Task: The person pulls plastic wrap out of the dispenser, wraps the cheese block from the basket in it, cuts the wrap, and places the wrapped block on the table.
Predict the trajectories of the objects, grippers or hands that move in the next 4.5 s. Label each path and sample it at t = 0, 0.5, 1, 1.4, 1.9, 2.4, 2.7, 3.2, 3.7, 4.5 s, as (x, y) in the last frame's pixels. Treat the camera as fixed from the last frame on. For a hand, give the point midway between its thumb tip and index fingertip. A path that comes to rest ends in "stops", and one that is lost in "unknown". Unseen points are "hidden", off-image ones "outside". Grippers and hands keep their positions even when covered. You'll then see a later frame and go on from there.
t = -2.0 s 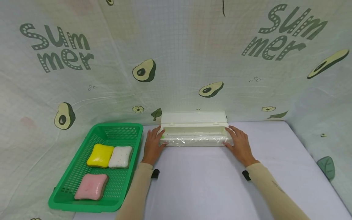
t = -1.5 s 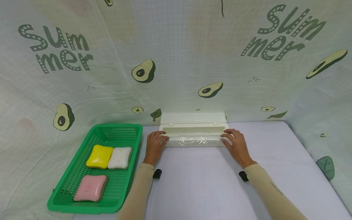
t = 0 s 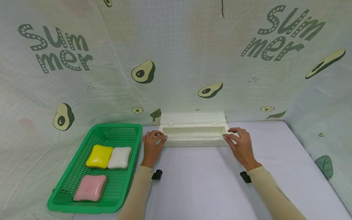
left hand: (167, 139) (164, 137) (163, 135) (163, 134) (162, 133) (160, 133) (160, 132) (159, 130) (158, 129) (155, 126)
right hand: (227, 139) (230, 137) (231, 137) (233, 136) (234, 135) (236, 134) (238, 133) (239, 130) (242, 129) (246, 126)

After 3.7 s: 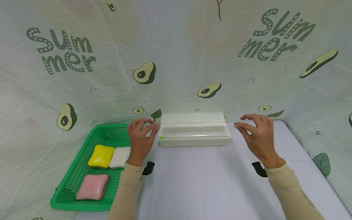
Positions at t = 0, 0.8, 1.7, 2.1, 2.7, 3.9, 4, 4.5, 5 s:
clear plastic wrap sheet: (196, 131) (196, 129) (196, 128) (197, 127) (197, 125) (199, 123) (199, 123) (199, 124) (198, 141)
left hand: (159, 127) (156, 125) (153, 122) (153, 120) (152, 117) (150, 113) (150, 112) (149, 112) (148, 145)
right hand: (240, 126) (243, 123) (248, 119) (250, 118) (254, 114) (259, 109) (259, 109) (261, 109) (264, 150)

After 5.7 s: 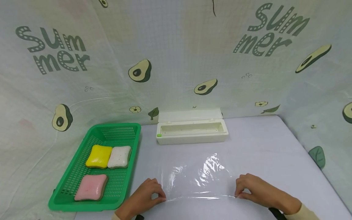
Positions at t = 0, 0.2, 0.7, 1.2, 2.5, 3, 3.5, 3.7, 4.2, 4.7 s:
white speckled cheese block: (119, 156) (119, 156) (119, 156) (119, 156) (119, 156) (122, 156) (122, 156) (121, 154) (117, 146) (139, 146)
left hand: (166, 204) (166, 207) (163, 212) (161, 208) (124, 160) (124, 159) (123, 157) (122, 156) (117, 147) (140, 147)
right hand: (239, 203) (237, 205) (236, 207) (236, 208) (235, 209) stops

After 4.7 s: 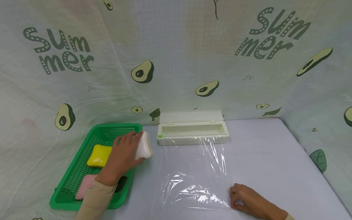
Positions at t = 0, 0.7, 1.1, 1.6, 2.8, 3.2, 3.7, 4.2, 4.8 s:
white speckled cheese block: (140, 145) (173, 169) (183, 177) (191, 179) (194, 180) stops
left hand: (141, 147) (178, 171) (187, 179) (196, 182) (178, 189) (170, 208) (168, 203) (167, 194) (167, 192)
right hand: (235, 214) (233, 213) (233, 213) (233, 213) (234, 214) (234, 214) (234, 210) (232, 188) (230, 186)

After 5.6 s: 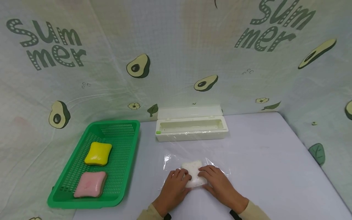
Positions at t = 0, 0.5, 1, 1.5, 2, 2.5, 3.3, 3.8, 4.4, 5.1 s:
white speckled cheese block: (194, 174) (194, 172) (194, 168) (194, 161) (190, 156) (191, 151) (190, 149) (189, 148) stops
clear plastic wrap sheet: (195, 163) (195, 162) (195, 158) (194, 153) (193, 150) (193, 149) (192, 147) stops
left hand: (192, 188) (193, 183) (191, 175) (191, 164) (189, 153) (189, 153) (188, 145) (162, 132) stops
right hand: (202, 184) (200, 177) (200, 169) (199, 159) (196, 157) (196, 153) (192, 150) (192, 151) (192, 151) (184, 148)

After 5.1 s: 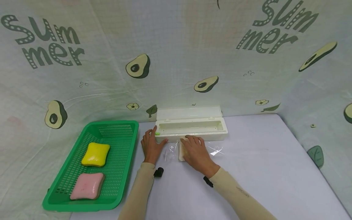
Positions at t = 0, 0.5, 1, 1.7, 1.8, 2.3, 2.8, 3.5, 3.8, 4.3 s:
small green slide cutter: (157, 133) (157, 133) (158, 134) (163, 133) (164, 133) (166, 133) (167, 133) (169, 133) (177, 132) (189, 132)
right hand: (183, 149) (162, 137) (158, 135) (164, 134) (165, 134) (166, 134) (167, 133) (171, 133) (179, 133) (192, 133)

